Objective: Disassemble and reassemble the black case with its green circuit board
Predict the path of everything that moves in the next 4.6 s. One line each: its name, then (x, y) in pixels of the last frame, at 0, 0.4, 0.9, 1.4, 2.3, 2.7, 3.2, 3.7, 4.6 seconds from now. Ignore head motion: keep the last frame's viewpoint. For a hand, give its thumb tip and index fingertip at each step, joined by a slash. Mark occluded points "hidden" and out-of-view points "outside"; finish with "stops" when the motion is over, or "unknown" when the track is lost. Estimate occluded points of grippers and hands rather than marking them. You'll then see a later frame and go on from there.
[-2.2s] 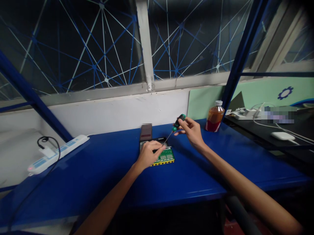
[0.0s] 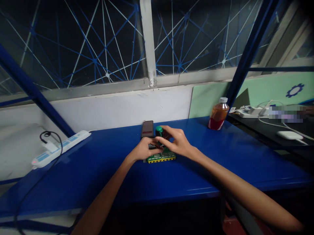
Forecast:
left hand: (162, 151)/(164, 149) (162, 153)/(162, 151) (162, 152)/(163, 153) (162, 151)/(162, 152) (162, 151)/(162, 153) (163, 150)/(162, 154) (160, 151)/(158, 156) stops
right hand: (158, 139)/(157, 130) (158, 141)/(160, 133) (160, 142)/(156, 125) (161, 143)/(157, 125) (162, 144)/(158, 125) (162, 144)/(157, 125) (158, 148)/(157, 128) (158, 146)/(157, 127) (162, 145)/(159, 126)

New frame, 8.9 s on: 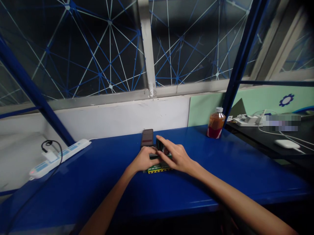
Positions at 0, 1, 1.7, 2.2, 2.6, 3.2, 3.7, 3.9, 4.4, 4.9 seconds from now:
green and black screwdriver: (159, 146) (160, 146) (160, 146) (160, 146) (159, 146) (160, 147) (160, 148) (160, 146) (161, 144) (185, 129)
right hand: (162, 153)/(158, 137) (162, 152)/(159, 135) (162, 153)/(158, 136) (161, 153)/(159, 136) (161, 153)/(160, 135) (161, 154)/(159, 136) (162, 155)/(159, 137) (161, 154)/(159, 136) (161, 151)/(161, 132) (182, 131)/(184, 118)

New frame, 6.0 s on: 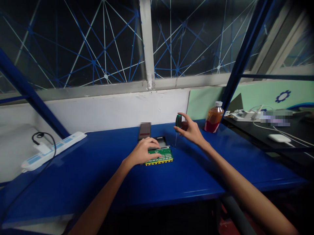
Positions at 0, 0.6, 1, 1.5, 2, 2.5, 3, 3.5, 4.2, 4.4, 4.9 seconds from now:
green and black screwdriver: (178, 125) (177, 124) (175, 125) (175, 125) (175, 125) (174, 126) (171, 129) (168, 130) (167, 129) stops
left hand: (163, 156)/(162, 150) (168, 152)/(166, 150) (166, 148)/(164, 151) (165, 149)/(164, 152) (166, 148)/(165, 152) (162, 143)/(163, 150) (162, 142)/(165, 149) (164, 145)/(165, 151) (166, 146)/(166, 144) (168, 142)/(167, 143) (167, 141)/(167, 143)
right hand: (176, 128)/(178, 114) (175, 125)/(181, 112) (173, 127)/(179, 114) (172, 128)/(178, 114) (171, 130)/(178, 114) (171, 131)/(175, 116) (168, 134)/(171, 119) (169, 136)/(168, 120) (166, 132)/(164, 119) (164, 129)/(160, 120) (165, 133)/(162, 118)

